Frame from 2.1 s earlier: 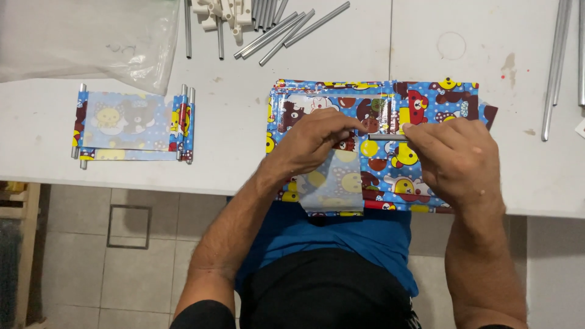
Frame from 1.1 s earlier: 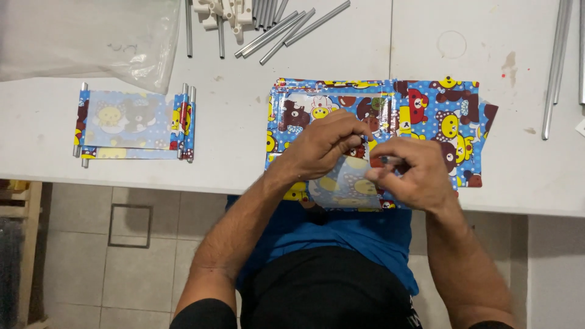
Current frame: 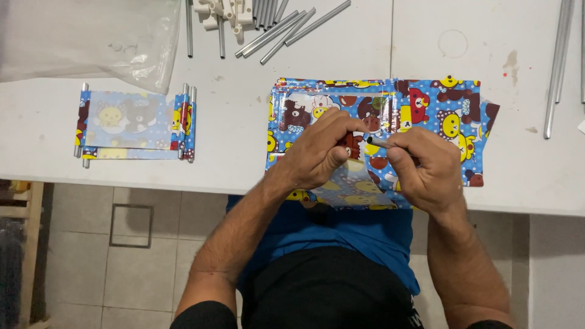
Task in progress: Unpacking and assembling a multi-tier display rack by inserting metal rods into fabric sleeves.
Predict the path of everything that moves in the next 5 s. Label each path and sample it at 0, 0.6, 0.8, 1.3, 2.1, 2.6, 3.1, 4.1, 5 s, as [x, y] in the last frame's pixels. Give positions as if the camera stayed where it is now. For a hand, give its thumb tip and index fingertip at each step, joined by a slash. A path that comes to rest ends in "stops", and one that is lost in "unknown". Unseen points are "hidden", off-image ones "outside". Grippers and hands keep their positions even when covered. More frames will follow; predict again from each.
small cartoon-print fabric panel: [349, 181] [349, 181] [349, 181] [337, 183] [331, 181] [337, 148] [330, 129] [327, 123] [327, 128]
short metal rod: [395, 148] [398, 145] [398, 146] [392, 139] [363, 131] [313, 84] [275, 117] stops
short metal rod: [288, 37] [288, 37] [288, 37] [288, 37] [288, 37] [288, 37] [288, 37] [493, 121] [438, 136]
left hand: [345, 158]/[369, 129] [348, 157]/[371, 129] [348, 156]/[369, 129] [356, 143]/[362, 138] [352, 133]/[361, 126] [322, 94]/[327, 72] [271, 67]/[264, 59] [379, 173]/[394, 138] [380, 145]/[392, 146]
right hand: [389, 143]/[384, 149] [392, 143]/[387, 145] [392, 143]/[387, 142] [399, 142]/[398, 132] [399, 127]/[395, 102] [341, 160]/[352, 112] [388, 124]/[407, 100] [470, 120]/[448, 137] [441, 151]/[435, 140]

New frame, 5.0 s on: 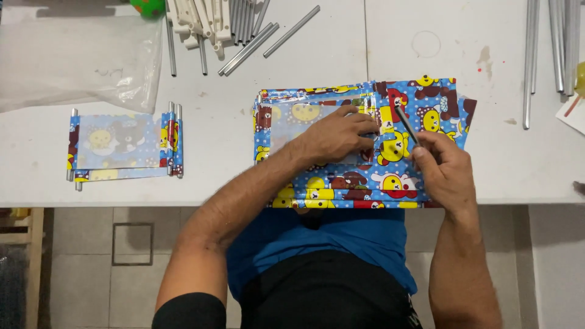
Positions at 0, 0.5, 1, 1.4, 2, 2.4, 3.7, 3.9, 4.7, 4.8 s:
small cartoon-print fabric panel: [313, 133] [312, 127] [306, 132] [305, 132] [311, 149] [313, 155] [280, 140] [204, 146] [110, 139] [112, 140]
short metal rod: [257, 128] [257, 128] [255, 151] [254, 151] [264, 171] [269, 175] [214, 163] [132, 152] [57, 142] [61, 142]
short metal rod: [413, 135] [412, 136] [399, 136] [397, 131] [400, 129] [394, 136] [330, 108] [251, 132] [168, 136] [161, 137]
left hand: [363, 147]/[375, 147] [373, 138]/[374, 137] [359, 105]/[363, 113] [359, 107]/[362, 116] [360, 110]/[363, 114] [367, 118]/[369, 118] [209, 170]/[212, 161] [122, 168]/[120, 157] [187, 122]/[180, 110] [214, 112]/[208, 98]
right hand: [420, 149]/[414, 138] [418, 149]/[414, 137] [405, 142]/[401, 133] [405, 136]/[398, 129] [411, 133]/[402, 129] [397, 137]/[395, 130] [330, 140]/[323, 129] [238, 166]/[233, 148] [304, 166]/[301, 150] [335, 160]/[334, 145]

